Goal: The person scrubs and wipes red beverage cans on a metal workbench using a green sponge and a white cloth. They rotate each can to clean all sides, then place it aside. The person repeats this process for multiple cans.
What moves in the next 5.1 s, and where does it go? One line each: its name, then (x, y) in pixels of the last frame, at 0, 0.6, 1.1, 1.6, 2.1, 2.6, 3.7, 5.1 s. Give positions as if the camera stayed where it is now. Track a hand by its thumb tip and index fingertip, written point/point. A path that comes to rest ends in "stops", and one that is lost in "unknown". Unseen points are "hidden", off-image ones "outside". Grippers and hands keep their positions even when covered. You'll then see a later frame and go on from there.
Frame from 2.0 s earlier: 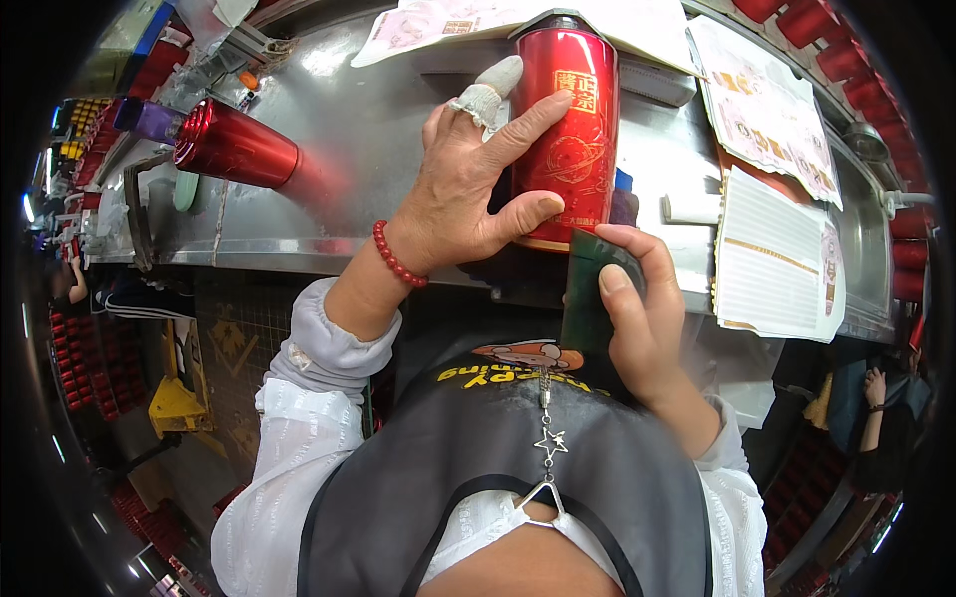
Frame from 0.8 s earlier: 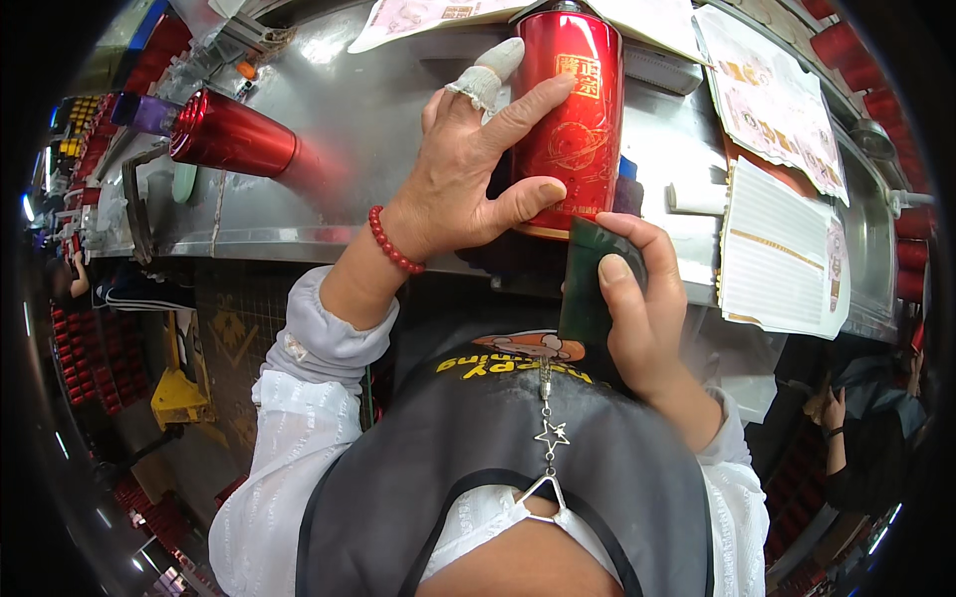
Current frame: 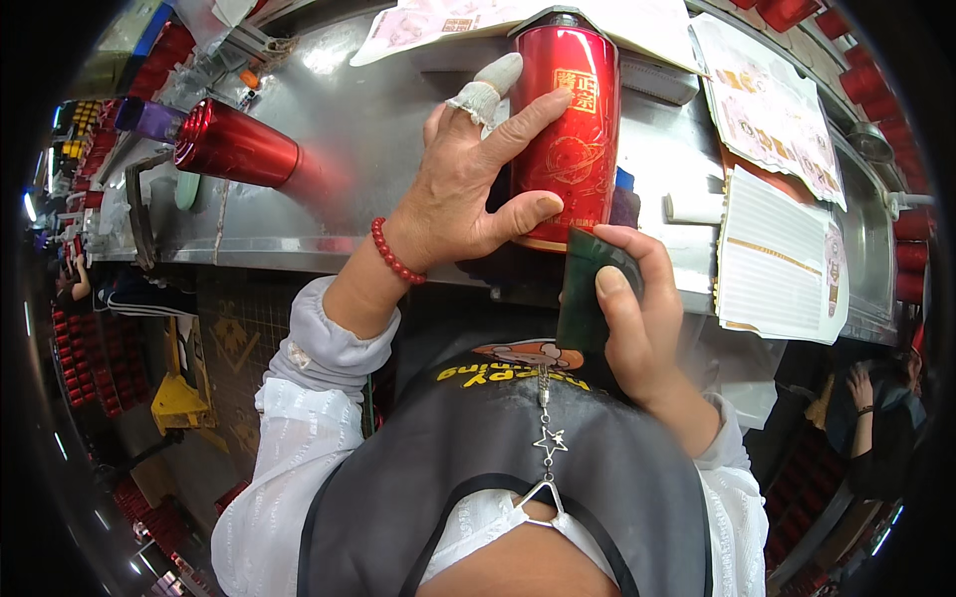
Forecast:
green squeegee card: (590, 287) hidden hidden (596, 77) (639, 115) (675, 153) (662, 112) hidden
left hand: (558, 209)/(560, 100) (561, 211)/(570, 105) (559, 213)/(570, 102) (562, 217)/(525, 70) (557, 91)/(522, 43) (553, 88)/(525, 48) (565, 77)/(598, 76) (560, 120)/(549, 101)
right hand: (603, 275)/(602, 231) (614, 229)/(589, 166) (618, 232)/(591, 167) (600, 84)/(607, 57) (633, 168)/(589, 96) (671, 136)/(673, 97) (650, 90)/(646, 66) (601, 98)/(612, 90)

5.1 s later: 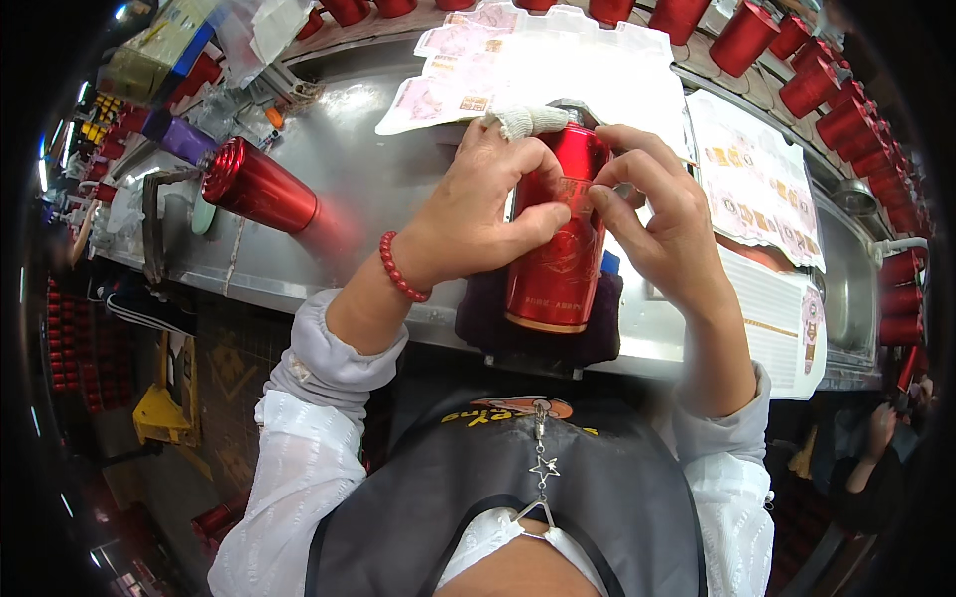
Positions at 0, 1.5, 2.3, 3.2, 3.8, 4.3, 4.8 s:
green squeegee card: hidden (641, 241) (628, 231) (612, 257) (622, 261) (576, 363) (616, 231)
green squeegee card: hidden hidden hidden (505, 242) (493, 236) (538, 359) (500, 210)
left hand: (558, 215)/(550, 195) (557, 226)/(565, 159) (494, 260)/(483, 213) (517, 228)/(506, 201) (505, 215)/(498, 196) (524, 355)/(537, 341) (506, 187)/(497, 177)
right hand: (595, 194)/(605, 187) (645, 221)/(654, 189) (608, 237)/(620, 214) (608, 235)/(619, 229) (630, 240)/(635, 222) (583, 366)/(575, 347) (621, 210)/(611, 216)

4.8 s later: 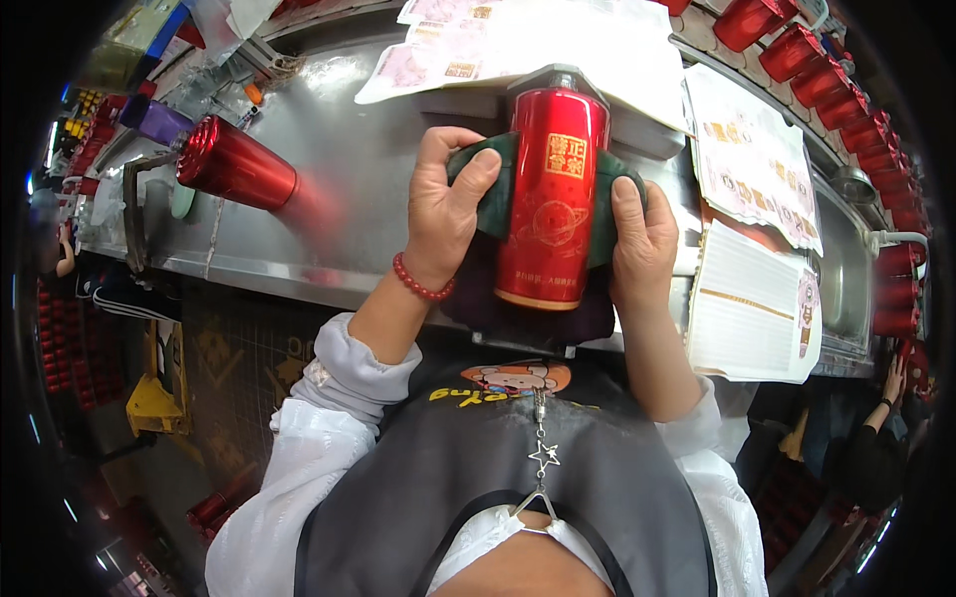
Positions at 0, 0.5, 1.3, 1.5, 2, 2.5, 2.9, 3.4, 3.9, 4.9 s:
green squeegee card: (612, 201) (619, 231) (605, 261) (606, 255) hidden hidden hidden hidden hidden hidden
green squeegee card: (488, 179) (492, 203) (487, 203) (484, 201) hidden hidden hidden hidden hidden hidden
gold-lettered decal with green seal: hidden hidden hidden hidden hidden hidden (693, 120) (743, 142) (745, 112) (556, 180)
left hand: (495, 154)/(486, 144) (495, 181)/(488, 169) (488, 178)/(480, 172) (486, 183)/(479, 175) (486, 281)/(481, 205) (498, 297)/(523, 236) (513, 300)/(478, 193) (525, 296)/(491, 178) (532, 294)/(494, 171) (544, 262)/(551, 177)
right hand: (618, 180)/(606, 186) (634, 208)/(622, 205) (600, 241)/(603, 232) (603, 237)/(601, 232) (736, 230)/(727, 199) (705, 116)/(683, 97) (689, 98)/(686, 88) (748, 106)/(755, 116) (768, 91)/(780, 90) (575, 117)/(591, 113)

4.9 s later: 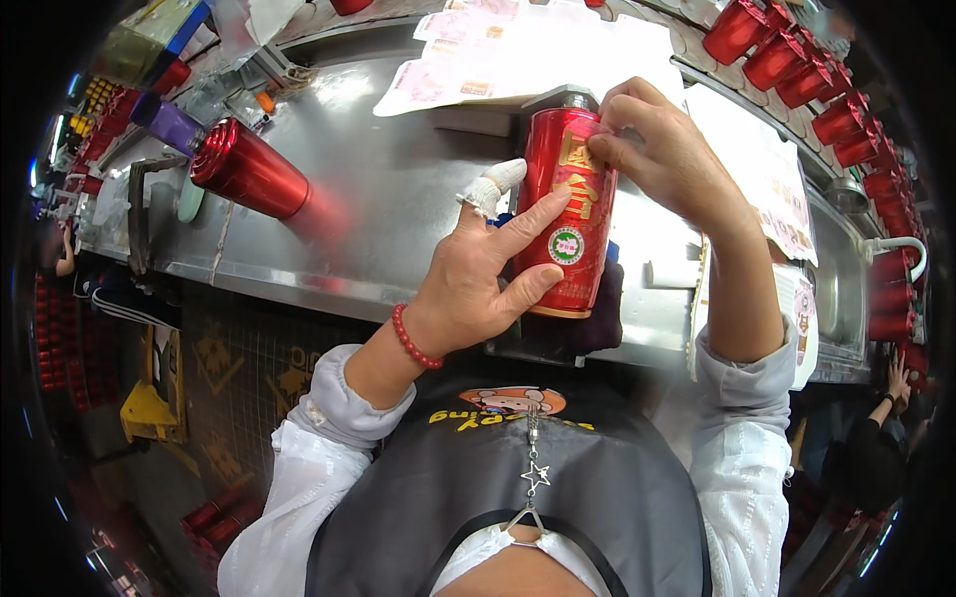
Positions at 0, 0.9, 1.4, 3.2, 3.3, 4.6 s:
left hand: (562, 275)/(571, 193) (559, 279)/(560, 194) (559, 275)/(559, 193) (560, 269)/(562, 180) (559, 269)/(561, 180) (564, 234)/(559, 140)
right hand: (591, 137)/(605, 134) (619, 144)/(623, 103) (578, 271)/(599, 178) (583, 284)/(598, 198) stops

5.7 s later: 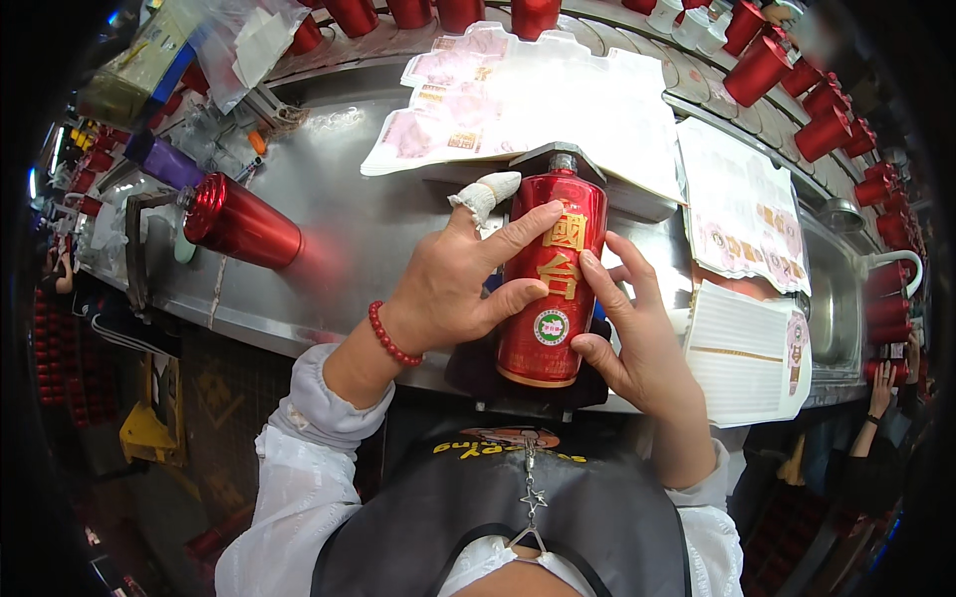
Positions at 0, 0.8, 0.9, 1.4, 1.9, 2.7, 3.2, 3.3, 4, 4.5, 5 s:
green squeegee card: hidden (598, 186) (591, 135) (626, 178) (601, 174) (519, 300) (545, 249) (550, 239) (570, 290) (580, 319) (586, 341)
green squeegee card: hidden hidden hidden hidden hidden (414, 287) (454, 252) (456, 247) (450, 269) (512, 311) (493, 314)
left hand: (547, 297)/(551, 208) (561, 295)/(579, 214) (561, 296)/(577, 215) (560, 289)/(582, 212) (559, 308)/(584, 209) (390, 218)/(435, 255) (445, 243)/(456, 222) (446, 245)/(455, 223) (448, 255)/(451, 234) (495, 294)/(494, 270) (482, 300)/(484, 279)
right hand: (568, 343)/(578, 260) (604, 184)/(605, 156) (581, 151)/(582, 126) (609, 162)/(611, 136) (588, 181)/(598, 155) (557, 294)/(554, 279) (563, 339)/(574, 327) (563, 307)/(560, 293) (553, 330)/(544, 310) (591, 301)/(597, 293) (587, 319)/(592, 311)

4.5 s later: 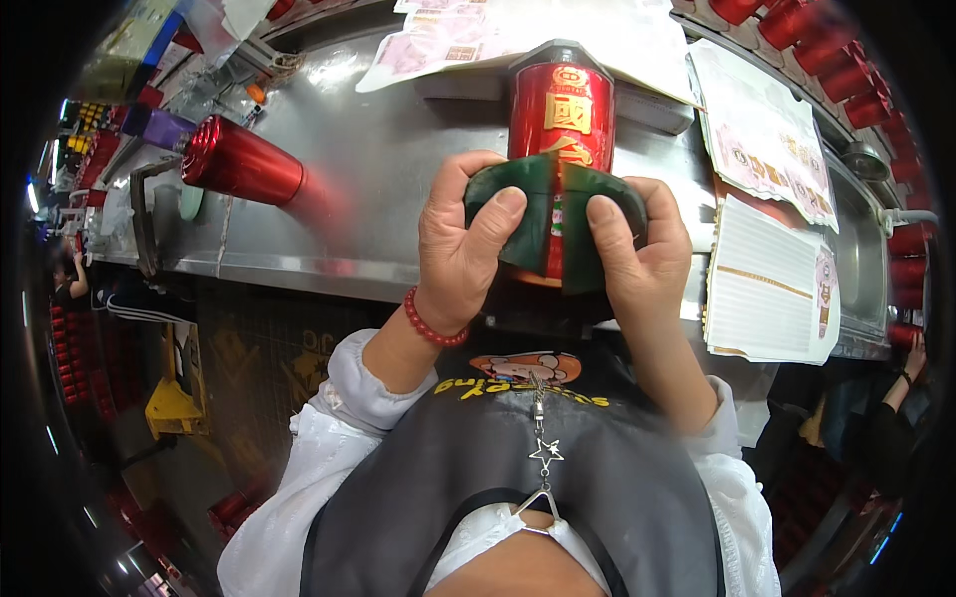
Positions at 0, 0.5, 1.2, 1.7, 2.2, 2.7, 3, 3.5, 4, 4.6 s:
green squeegee card: (595, 221) (603, 246) (606, 236) (623, 236) (603, 210) (579, 290) (615, 191) (625, 196) (663, 196) (659, 206)
green squeegee card: (517, 209) (498, 215) (510, 196) (478, 208) (512, 189) (520, 275) (512, 160) hidden hidden (428, 175)
left hand: (497, 190)/(495, 166) (484, 200)/(486, 179) (502, 183)/(505, 162) (468, 195)/(470, 180) (486, 207)/(492, 188) (509, 275)/(520, 252) (498, 139)/(511, 131) (510, 174)/(514, 128) (567, 211)/(599, 157) (548, 291)/(589, 241)
right hand: (605, 198)/(612, 194) (602, 218)/(608, 213) (603, 213)/(609, 210) (632, 213)/(625, 219) (613, 235)/(617, 221) (593, 288)/(590, 266) (619, 162)/(611, 164) (635, 172)/(625, 174) (671, 178)/(665, 181) (662, 184)/(661, 187)

